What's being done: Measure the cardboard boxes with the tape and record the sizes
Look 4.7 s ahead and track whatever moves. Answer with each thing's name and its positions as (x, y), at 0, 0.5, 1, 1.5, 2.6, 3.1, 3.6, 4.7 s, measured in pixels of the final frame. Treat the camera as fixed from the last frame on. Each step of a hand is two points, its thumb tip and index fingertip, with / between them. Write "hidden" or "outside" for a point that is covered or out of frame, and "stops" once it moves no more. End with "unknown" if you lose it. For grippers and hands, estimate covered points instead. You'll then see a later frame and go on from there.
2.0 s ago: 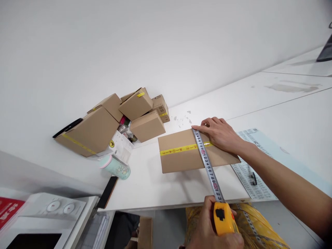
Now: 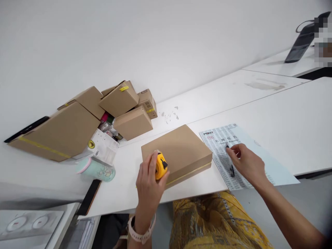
yellow tape measure: (160, 166) (160, 151) (166, 145) (168, 151) hidden (152, 170) (152, 170) hidden
light blue printed report sheet: (243, 158) (243, 158) (226, 151) (198, 140) (187, 159) (185, 172) (194, 171) (189, 163)
black and clear pen: (230, 162) (230, 153) (220, 152) (193, 150) hidden (203, 123) (199, 119) (179, 107)
left hand: (165, 169)/(158, 154) (164, 156)/(162, 145) (170, 150)/(168, 139) (174, 155)/(167, 142) (177, 158)/(171, 140) (195, 200)/(189, 158) (186, 131)/(186, 117) (189, 132)/(190, 129)
right hand: (226, 150)/(231, 153) (232, 164)/(225, 159) unknown

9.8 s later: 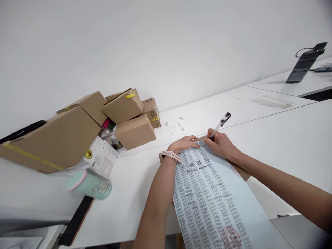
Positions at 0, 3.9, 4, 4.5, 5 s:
yellow tape measure: hidden (153, 207) (184, 220) (179, 211) (134, 174)
light blue printed report sheet: (215, 194) outside stops
black and clear pen: (219, 126) hidden (259, 197) stops
left hand: (201, 148)/(200, 144) (142, 216)/(149, 188) (175, 236)/(168, 191) (175, 214)/(166, 183) (131, 167)/(133, 166)
right hand: (206, 140)/(211, 140) (242, 199)/(227, 202) (230, 201)/(218, 212) (242, 176)/(249, 191) (230, 142)/(237, 153)

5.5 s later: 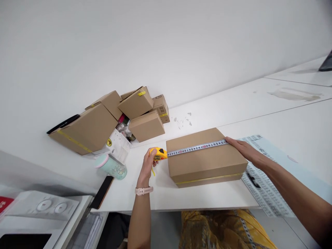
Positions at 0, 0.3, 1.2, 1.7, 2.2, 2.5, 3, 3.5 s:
flat cardboard box with yellow tape: (204, 157) (204, 157) (204, 157) (204, 157) (209, 155) (216, 158) (209, 149) (208, 151)
yellow tape measure: (159, 154) (159, 154) (235, 200) (232, 203) (172, 195) (164, 172) (225, 211) (224, 216)
left hand: (156, 149)/(159, 151) (156, 149)/(160, 151) (238, 204)/(236, 190) (237, 219)/(228, 189) (168, 198)/(163, 181) (165, 177)/(159, 161) (239, 244)/(221, 196) outside/(225, 205)
right hand: (225, 138)/(222, 147) (224, 137)/(224, 147) (196, 131)/(204, 134) (202, 121)/(203, 126) (246, 160)/(238, 148) (230, 137)/(228, 134) (224, 130)/(214, 129) (220, 132)/(203, 129)

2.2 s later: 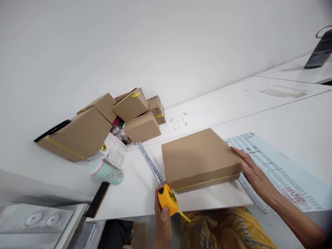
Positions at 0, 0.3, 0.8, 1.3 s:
flat cardboard box with yellow tape: (200, 160) (206, 163) (199, 155) (199, 155)
yellow tape measure: (168, 199) (159, 176) (221, 214) (220, 218)
left hand: (163, 203)/(159, 185) (159, 181)/(154, 165) (235, 248)/(216, 197) outside/(221, 206)
right hand: (240, 160)/(232, 148) (223, 138)/(222, 134) (217, 131)/(208, 130) (213, 133)/(197, 130)

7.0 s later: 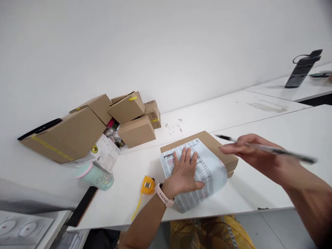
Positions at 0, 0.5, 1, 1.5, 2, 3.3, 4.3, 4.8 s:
black and clear pen: (265, 148) (213, 134) (209, 126) (208, 130) stops
right hand: (241, 144)/(247, 141) (191, 134)/(198, 137) (192, 138)/(195, 140) (194, 140)/(200, 143) (193, 140)/(199, 143) (195, 140)/(200, 143) stops

